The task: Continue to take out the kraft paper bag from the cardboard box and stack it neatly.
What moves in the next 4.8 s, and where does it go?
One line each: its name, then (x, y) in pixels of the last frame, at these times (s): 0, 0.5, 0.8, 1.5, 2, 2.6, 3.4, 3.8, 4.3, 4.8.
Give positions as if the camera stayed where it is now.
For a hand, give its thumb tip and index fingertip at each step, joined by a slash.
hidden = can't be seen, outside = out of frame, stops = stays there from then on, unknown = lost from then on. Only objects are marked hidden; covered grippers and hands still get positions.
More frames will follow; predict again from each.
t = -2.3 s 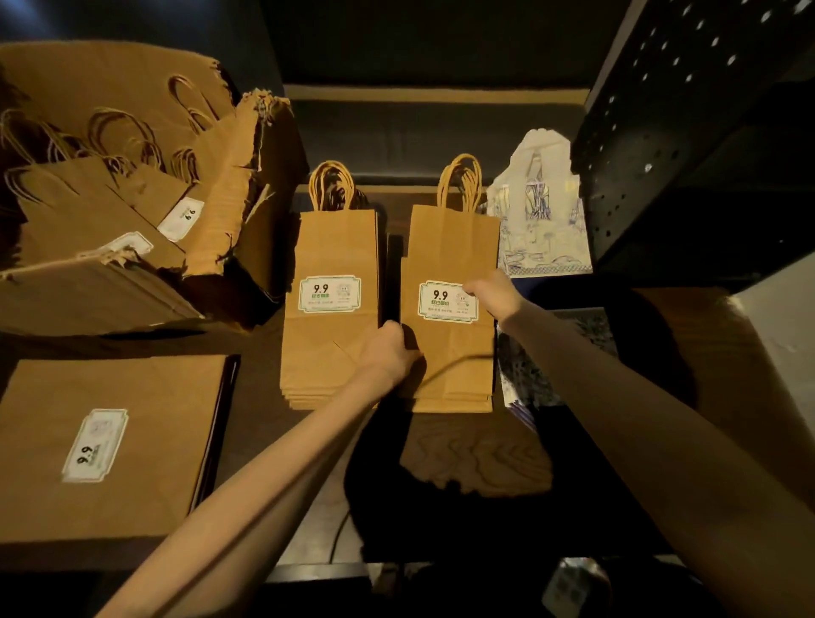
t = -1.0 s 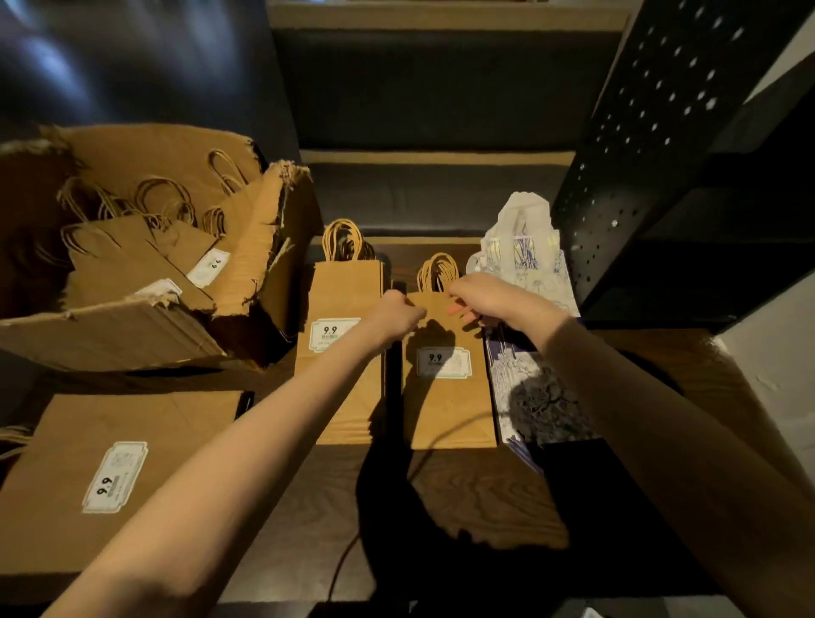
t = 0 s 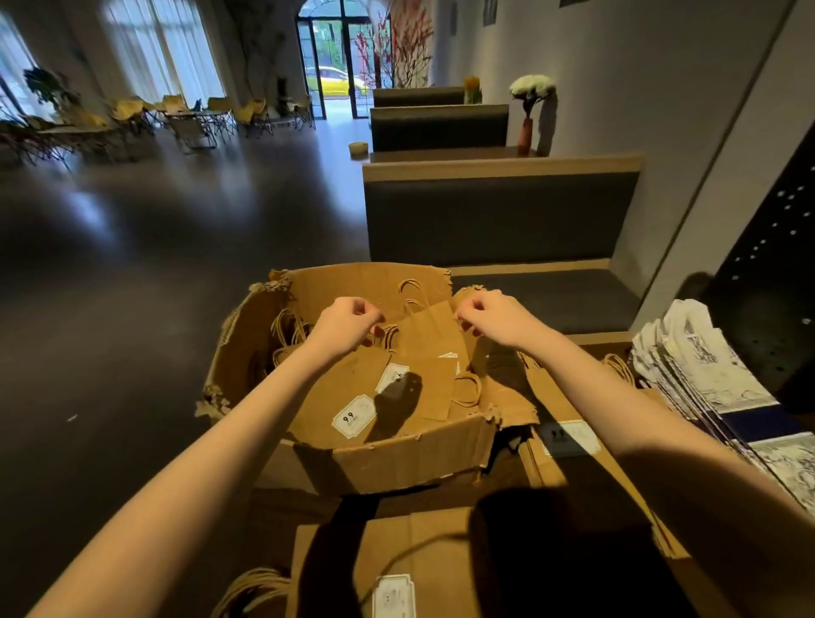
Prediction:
bunch of kraft paper bags: (357, 408) (357, 408) (357, 408) (353, 399) (344, 391) (348, 381) (360, 283) (374, 266) (366, 261) (380, 243)
left hand: (379, 305)/(385, 318) (326, 323)/(334, 334) (310, 317)/(320, 326) (302, 319)/(314, 324) (301, 337)/(304, 341) (295, 375)/(287, 374) (293, 262)/(277, 252) (302, 231)/(292, 218) (303, 218)/(296, 208) (323, 223)/(343, 225)
right hand: (458, 307)/(458, 325) (399, 337)/(396, 335) (380, 351)/(382, 338) (356, 370)/(374, 338) (349, 373)/(372, 359) (366, 355)/(383, 346) (447, 201)/(446, 201) (463, 166)/(466, 154) (443, 185)/(442, 181) (459, 183)/(462, 180)

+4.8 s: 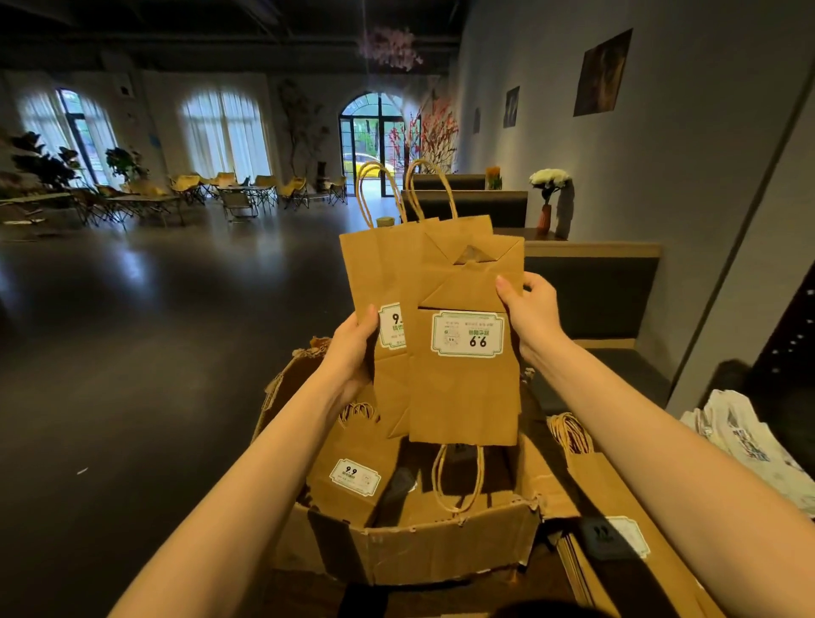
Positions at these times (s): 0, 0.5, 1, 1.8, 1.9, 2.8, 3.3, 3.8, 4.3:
bunch of kraft paper bags: (436, 329) (439, 338) (437, 349) (433, 329) (434, 327) (451, 289) (452, 292) (407, 346) (379, 362)
left hand: (377, 305)/(393, 307) (368, 321)/(370, 320) (415, 312)/(408, 302) (356, 307)/(375, 308) (359, 308)/(380, 313) (381, 315)/(412, 338) (392, 331)/(411, 342) (382, 349)/(385, 338) (358, 367)/(360, 355)
right hand: (499, 275)/(501, 271) (522, 258)/(519, 252) (422, 304)/(412, 275) (503, 304)/(493, 302) (501, 299)/(486, 297) (479, 302)/(485, 283) (477, 302)/(489, 278) (459, 343)/(450, 331) (461, 415)/(479, 385)

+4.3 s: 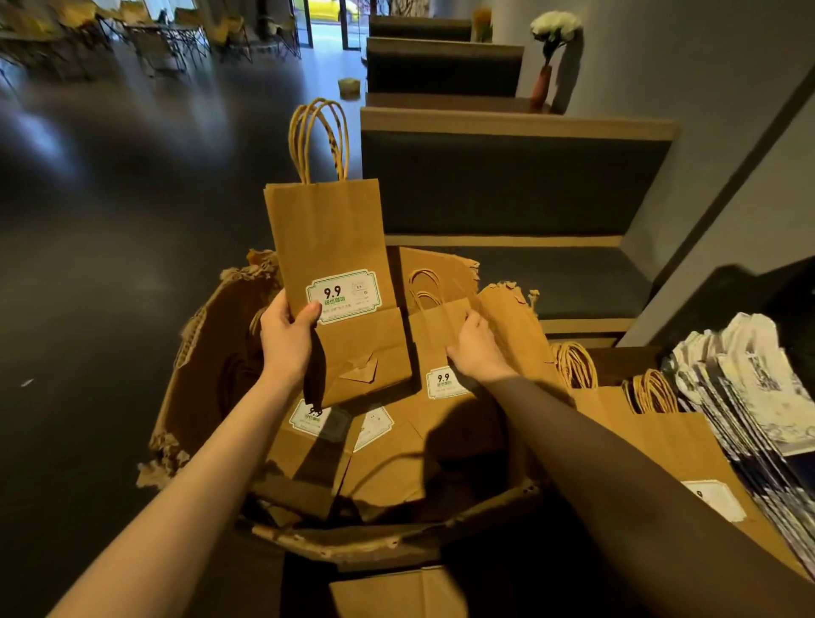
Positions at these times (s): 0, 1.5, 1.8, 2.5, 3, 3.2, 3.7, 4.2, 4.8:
bunch of kraft paper bags: (341, 293) (368, 270) (428, 309) (437, 261) (420, 279) (426, 283) (437, 287) (456, 284) (520, 276)
kraft paper bag with label: (452, 376) (441, 317) (433, 324) (436, 269) (418, 284) (425, 288) (436, 294) (455, 290) (523, 284)
kraft paper bag with label: (312, 440) (312, 440) (312, 440) (312, 440) (319, 426) (322, 429) (322, 433) (329, 374) (405, 285)
left hand: (312, 300)/(314, 283) (365, 281)/(384, 274) (395, 292)/(391, 272) (323, 297)/(337, 313) (328, 387)/(290, 372) (321, 403)/(283, 373) (313, 412)/(274, 381) (323, 350)/(310, 340) (356, 242)/(359, 234)
right hand: (448, 347)/(471, 310) (509, 211)/(511, 198) (493, 205)/(497, 197) (462, 256)/(472, 238) (445, 281)/(447, 262) (451, 285)/(453, 270) (461, 289)/(461, 280) (482, 280)/(488, 264) (533, 263)/(536, 245)

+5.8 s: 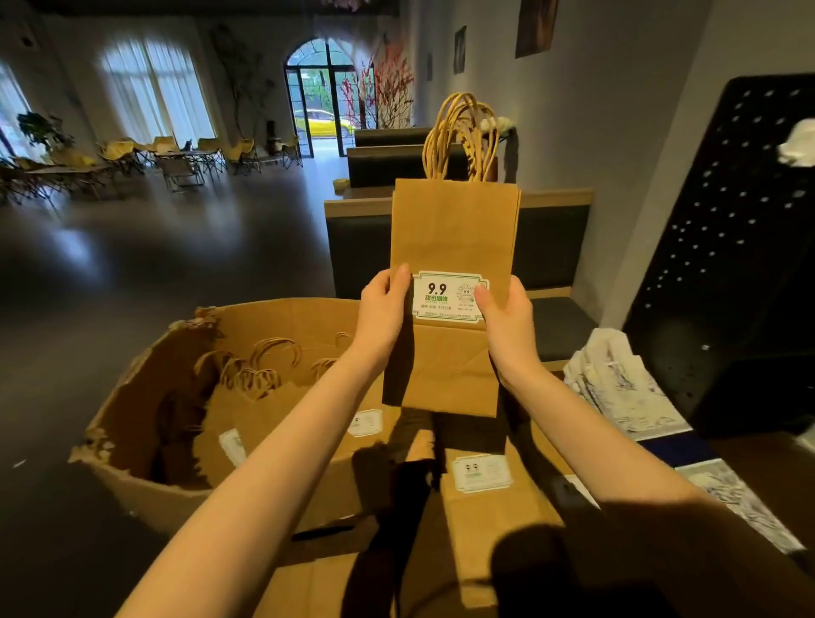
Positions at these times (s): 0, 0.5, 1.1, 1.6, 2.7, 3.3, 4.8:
bunch of kraft paper bags: (451, 297) (578, 331) (581, 380) (567, 463) (573, 487) (579, 458) (579, 458)
kraft paper bag with label: (451, 297) (643, 339) (635, 385) (600, 464) (612, 488) (625, 500) hidden
left hand: (408, 266)/(420, 279) (610, 386)/(577, 359) (604, 455)/(603, 464) (595, 536)/(567, 540) (602, 515)/(563, 511) (526, 379)/(524, 390) (225, 358)/(233, 364)
right hand: (480, 283)/(483, 268) (642, 322)/(636, 305) (641, 372)/(637, 349) (610, 455)/(604, 439) (621, 486)/(616, 483) (551, 368)/(533, 370) (295, 408)/(314, 387)

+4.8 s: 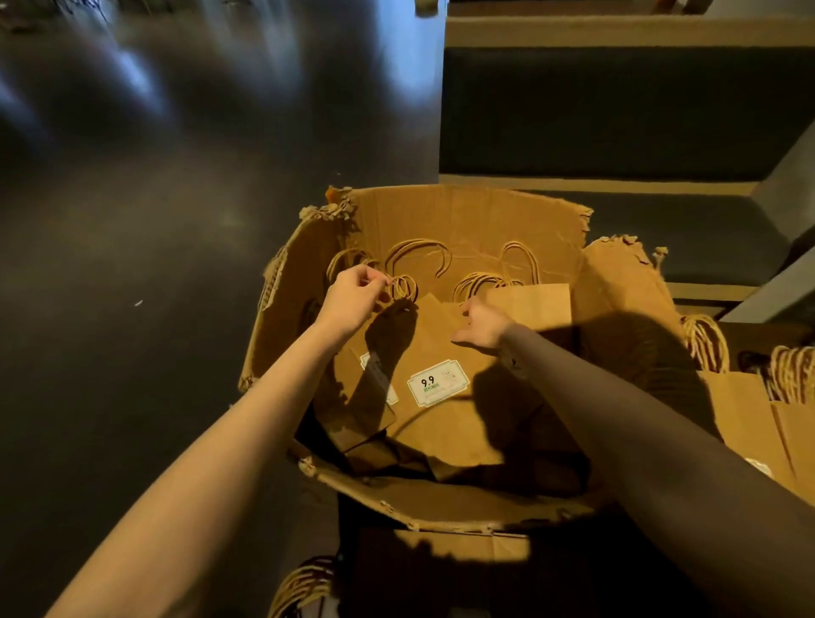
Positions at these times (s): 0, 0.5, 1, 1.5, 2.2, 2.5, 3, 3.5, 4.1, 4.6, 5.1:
small bunch of kraft paper bags: (439, 382) (437, 383) (467, 309) (460, 274) (464, 253) (481, 257) (528, 275) (587, 284) (551, 252) (463, 269) (404, 257)
kraft paper bag with label: (535, 338) (535, 338) (535, 338) (535, 338) (535, 338) (535, 338) (535, 338) (535, 338) (535, 338) (535, 338) (529, 369)
left hand: (381, 274)/(391, 283) (378, 281)/(390, 286) (378, 259)/(382, 274) (378, 254)/(404, 257) (407, 245)/(389, 211) (489, 220)/(459, 208) (585, 268)/(523, 224) (584, 267)/(539, 272) (461, 206)/(496, 198) (427, 255)/(432, 232) (374, 253)/(378, 241)
right hand: (450, 338)/(467, 309) (453, 345)/(462, 330) (501, 278)/(494, 256) (531, 236)/(521, 218) (523, 233)/(503, 220) (528, 234)/(503, 224) (548, 232)/(514, 237) (560, 249)/(540, 217) (622, 220)/(603, 206) (556, 233)/(551, 224) (524, 306)/(524, 281)

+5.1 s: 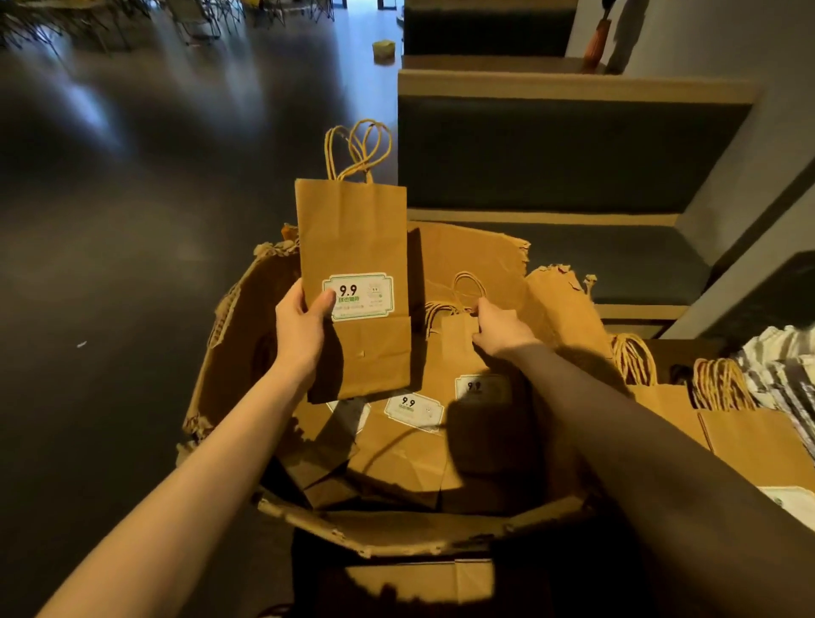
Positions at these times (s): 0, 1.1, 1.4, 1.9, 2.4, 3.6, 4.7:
small bunch of kraft paper bags: (357, 291) (361, 297) (349, 283) (351, 297) (341, 299) (365, 306) (341, 309)
kraft paper bag with label: (484, 392) (450, 304) (391, 310) (353, 300) (343, 303) hidden hidden
kraft paper bag with label: (410, 414) (410, 414) (410, 414) (410, 414) (413, 415) (384, 319) (342, 313)
kraft paper bag with label: hidden hidden hidden hidden hidden (416, 438) (400, 418)
left hand: (327, 287)/(332, 275) (332, 296)/(355, 280) (370, 293)/(367, 285) (329, 295)/(293, 247) (313, 300)/(313, 282) (356, 313)/(357, 299) (314, 313)/(301, 282)
right hand: (476, 332)/(475, 309) (461, 190)/(468, 194) (410, 197)/(420, 207) (452, 292)/(445, 266) (427, 364)/(440, 333) (425, 215)/(427, 204) (411, 383)/(424, 365)

